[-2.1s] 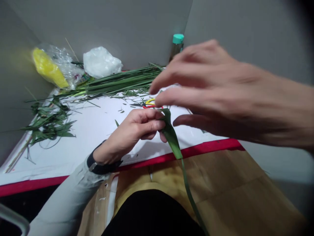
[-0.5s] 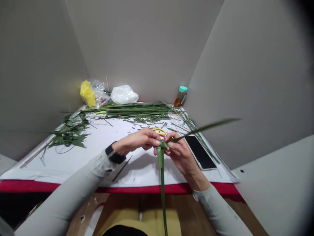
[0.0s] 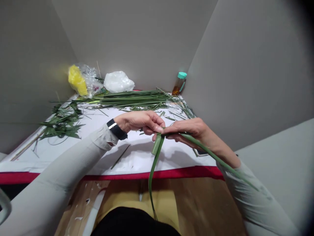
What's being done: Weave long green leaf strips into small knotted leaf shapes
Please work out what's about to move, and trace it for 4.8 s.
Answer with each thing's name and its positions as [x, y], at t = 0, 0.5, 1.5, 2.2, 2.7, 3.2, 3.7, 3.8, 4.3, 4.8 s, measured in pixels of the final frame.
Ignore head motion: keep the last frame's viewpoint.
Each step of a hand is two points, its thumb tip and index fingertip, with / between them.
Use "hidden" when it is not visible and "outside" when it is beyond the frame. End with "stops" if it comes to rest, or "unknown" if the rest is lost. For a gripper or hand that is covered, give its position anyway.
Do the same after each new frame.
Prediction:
partly woven green leaf strip: [159, 138] [162, 139] [163, 139] [160, 138] [162, 132] [163, 131] [171, 135] [173, 137] [178, 146] [172, 144]
left hand: [166, 132]/[159, 136] [169, 134]/[162, 137] [165, 133]/[162, 137] [159, 132]/[158, 132] [165, 127]/[162, 129] [168, 127]/[162, 129] [176, 129]/[168, 132] [177, 131]/[170, 134] [176, 142]/[181, 146] [175, 139]/[174, 143]
right hand: [170, 139]/[161, 137] [173, 134]/[163, 138] [170, 131]/[164, 140] [166, 134]/[164, 139] [165, 129]/[164, 130] [165, 126]/[164, 127] [167, 126]/[170, 127] [169, 127]/[172, 128] [172, 136]/[179, 135] [173, 132]/[174, 137]

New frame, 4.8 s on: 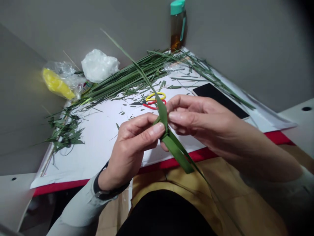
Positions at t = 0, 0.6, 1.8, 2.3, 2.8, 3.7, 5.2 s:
partly woven green leaf strip: [167, 135] [166, 132] [169, 129] [170, 132] [171, 131] [168, 119] [177, 138]
left hand: [171, 124]/[172, 131] [167, 122]/[172, 123] [168, 117]/[173, 127] [171, 119]/[173, 131] [174, 121]/[173, 133] [167, 109]/[165, 119] [181, 128]/[189, 138]
right hand: [165, 114]/[169, 120] [161, 122]/[171, 127] [179, 122]/[177, 126] [176, 126]/[178, 130] [182, 126]/[180, 131] [181, 125]/[175, 134] [188, 146]/[196, 155]

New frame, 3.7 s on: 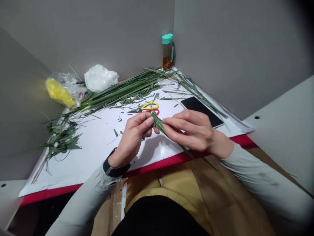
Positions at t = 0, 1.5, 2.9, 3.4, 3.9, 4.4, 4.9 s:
partly woven green leaf strip: [158, 123] [163, 136] [166, 137] [162, 134] [161, 132] [161, 132] [167, 171]
left hand: [158, 116]/[156, 124] [166, 129]/[171, 135] [165, 128]/[165, 136] [165, 127]/[163, 135] [164, 126]/[165, 132] [165, 124]/[161, 129] [157, 136]/[162, 142]
right hand: [168, 128]/[164, 135] [170, 141]/[177, 149] unknown

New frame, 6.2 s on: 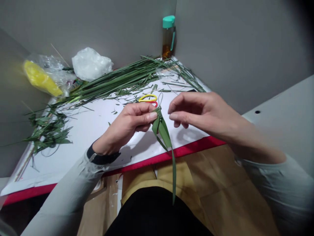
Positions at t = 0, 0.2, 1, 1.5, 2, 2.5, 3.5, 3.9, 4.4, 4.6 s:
partly woven green leaf strip: [161, 125] [164, 126] [166, 136] [164, 120] [163, 118] [162, 117] [174, 131] [179, 131] [176, 128] [175, 128]
left hand: [163, 115]/[157, 121] [166, 117]/[163, 122] [166, 119]/[153, 129] [168, 111]/[162, 120] [166, 110]/[163, 116] [167, 109]/[164, 118] [178, 126]/[172, 130] [183, 125]/[177, 129] [181, 121]/[169, 124] [179, 121]/[168, 126]
right hand: [168, 114]/[170, 116] [158, 120]/[169, 119] [170, 124]/[161, 128] [167, 112]/[163, 113] [165, 110]/[164, 110] [167, 112]/[161, 114] [184, 124]/[177, 120] [190, 119]/[182, 122] [191, 110]/[180, 119] [184, 111]/[181, 118]

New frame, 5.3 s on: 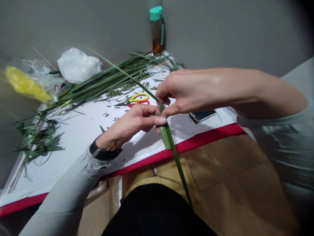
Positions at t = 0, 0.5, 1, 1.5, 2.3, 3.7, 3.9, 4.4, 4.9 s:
partly woven green leaf strip: [164, 128] [160, 125] [156, 134] [139, 128] [143, 130] [146, 126] [145, 126] [142, 130] [136, 129]
left hand: [170, 122]/[161, 125] [166, 127]/[163, 125] [167, 137]/[160, 139] [150, 128]/[142, 132] [148, 130]/[141, 130] [152, 122]/[149, 126] [152, 124]/[148, 129] [151, 132]/[148, 131] [135, 124]/[132, 126]
right hand: [163, 116]/[166, 114] [148, 110]/[162, 108] [129, 61]/[104, 13] [132, 82]/[134, 92] [145, 117]/[146, 127] [147, 104]/[155, 120] [148, 99]/[163, 119] [133, 109]/[161, 121] [125, 125]/[159, 134]

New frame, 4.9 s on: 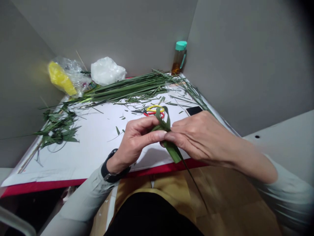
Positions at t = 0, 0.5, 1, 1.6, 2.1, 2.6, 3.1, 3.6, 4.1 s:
partly woven green leaf strip: [167, 138] [164, 130] [171, 132] [174, 133] [179, 139] [180, 138] [182, 140] [181, 141] [179, 146]
left hand: [169, 133]/[167, 135] [167, 127]/[165, 129] [175, 131]/[176, 134] [174, 127]/[180, 120] [176, 131]/[179, 124] [182, 132]/[183, 124] [183, 134]/[184, 125] [181, 133]/[182, 130] [185, 138]/[182, 134]
right hand: [162, 133]/[179, 146] [175, 154]/[195, 172] [180, 129]/[179, 137] [182, 137]/[184, 145] [181, 139]/[190, 150] [180, 138]/[189, 144] [182, 144]/[192, 148] [185, 147]/[194, 148] [183, 146]/[193, 152]

